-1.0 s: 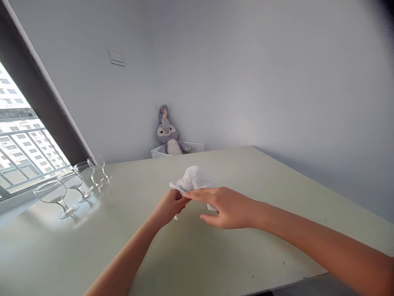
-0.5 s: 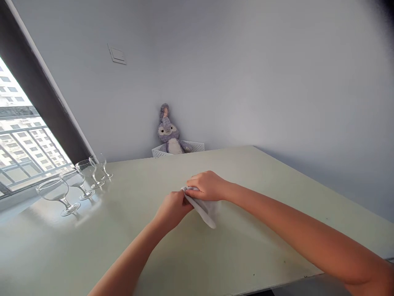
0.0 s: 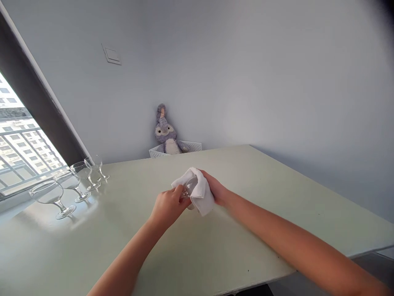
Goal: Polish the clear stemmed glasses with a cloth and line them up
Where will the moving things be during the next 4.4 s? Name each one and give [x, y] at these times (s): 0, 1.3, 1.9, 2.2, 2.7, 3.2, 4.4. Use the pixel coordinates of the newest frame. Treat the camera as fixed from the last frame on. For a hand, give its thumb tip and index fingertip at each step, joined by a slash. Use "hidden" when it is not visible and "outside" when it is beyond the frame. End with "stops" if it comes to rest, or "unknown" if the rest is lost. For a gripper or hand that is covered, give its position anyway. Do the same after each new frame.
white cloth: [197, 189] [191, 191] [197, 181] [191, 184] [188, 186] [193, 206] [193, 198]
small clear stemmed glass: [189, 188] hidden [193, 192] [188, 187] [184, 186] [183, 184] [178, 179]
right hand: [196, 170]/[192, 182] [190, 181]/[195, 168] [200, 172]/[197, 166] [189, 189]/[190, 184] [190, 193]/[190, 188] [183, 202]/[188, 204] [189, 193]/[188, 194]

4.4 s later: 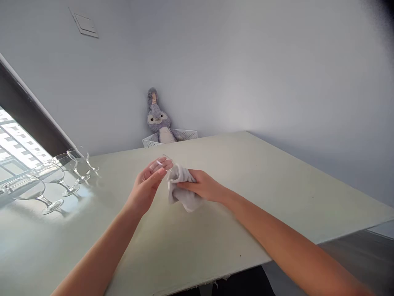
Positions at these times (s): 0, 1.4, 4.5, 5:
small clear stemmed glass: [166, 169] [164, 171] [228, 137] [228, 137]
left hand: [161, 166]/[165, 158] [155, 162]/[178, 163] [13, 204]/outside [49, 187]/[27, 193]
right hand: [179, 183]/[179, 184] [189, 174]/[185, 171] unknown

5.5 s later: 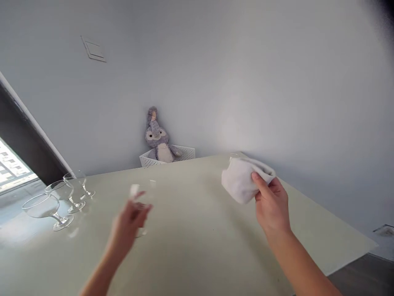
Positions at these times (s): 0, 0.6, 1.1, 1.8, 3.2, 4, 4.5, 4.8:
white cloth: [244, 178] [196, 214] [196, 236] [190, 221] [214, 228] [176, 215] [177, 241] [179, 239]
clear stemmed glass: [103, 228] [185, 218] [185, 230] [184, 230] [165, 212] [167, 218] [170, 228] [175, 250]
right hand: [252, 177]/[253, 173] [200, 224]/[200, 230] [205, 237]/[196, 240] [205, 228]/[207, 232] [221, 208]/[221, 211] [186, 233]/[176, 232] [194, 258]/[167, 251] unknown

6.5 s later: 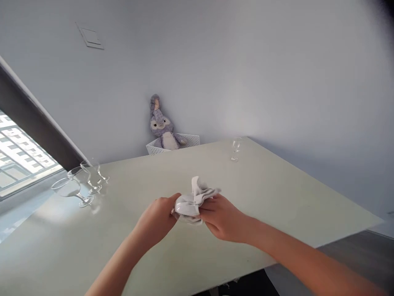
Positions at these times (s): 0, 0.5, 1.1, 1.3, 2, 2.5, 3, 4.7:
white cloth: [196, 201] [209, 227] [238, 242] [228, 231] [244, 202] [209, 196] [218, 211] hidden
clear stemmed glass: [181, 208] [192, 206] [208, 225] [202, 217] [199, 210] hidden hidden [236, 226]
left hand: [171, 214]/[178, 214] [178, 205]/[186, 200] [194, 223]/[201, 225] [188, 216]/[197, 213] [209, 218]/[206, 218] [197, 209]/[199, 217] [191, 213]/[196, 217] [242, 235]/[244, 262]
right hand: [206, 224]/[185, 226] [234, 231]/[205, 208] [247, 243]/[227, 245] [240, 224]/[227, 216] [257, 192]/[245, 187] [219, 220]/[202, 216] [211, 213]/[207, 196] unknown

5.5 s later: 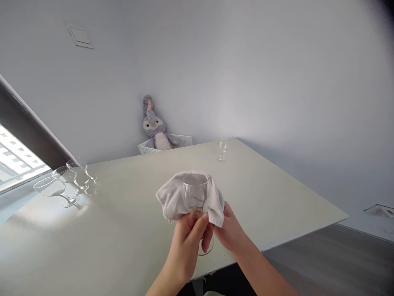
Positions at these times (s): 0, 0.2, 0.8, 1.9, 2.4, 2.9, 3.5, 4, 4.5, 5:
white cloth: [188, 197] [192, 195] [192, 202] [187, 203] [188, 222] [196, 230] [184, 235] [180, 221] [172, 229] [183, 225]
clear stemmed glass: [197, 207] [196, 206] [170, 195] [172, 182] [178, 191] [180, 190] [178, 193] [171, 190] [176, 190] [177, 192]
left hand: [207, 211]/[208, 236] [206, 209]/[213, 227] [186, 201]/[190, 193] [182, 190]/[181, 180] [186, 191]/[177, 176] [178, 186]/[185, 176] [166, 183]/[182, 177] [158, 179]/[174, 176] [168, 178]/[181, 183] [168, 180]/[185, 184]
right hand: [204, 209]/[211, 227] [203, 209]/[211, 219] [198, 217]/[195, 210] [194, 189]/[186, 195] [185, 206]/[187, 209] [185, 208]/[190, 216] [181, 210]/[181, 218] [182, 215]/[181, 201] [172, 216]/[171, 219] [185, 206]/[188, 207]

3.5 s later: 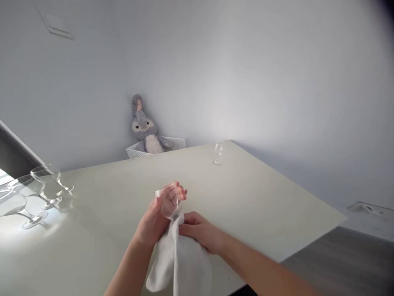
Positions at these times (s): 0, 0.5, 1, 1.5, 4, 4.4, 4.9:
white cloth: [180, 259] [174, 241] [164, 253] [179, 246] [187, 212] [302, 214] [329, 221]
clear stemmed glass: [171, 204] [163, 200] [169, 200] [170, 203] [249, 207] [237, 155] [230, 152]
left hand: [157, 193]/[176, 183] [147, 187]/[167, 183] [159, 185]/[175, 190] [159, 188]/[180, 192] [256, 217]/[250, 181] [248, 154]/[230, 146] [238, 151]/[224, 148]
right hand: [175, 226]/[175, 236] [177, 233]/[175, 214] [164, 235]/[163, 240] [181, 222]/[184, 222] [218, 193]/[211, 190] [305, 205]/[288, 198] [337, 212]/[312, 204]

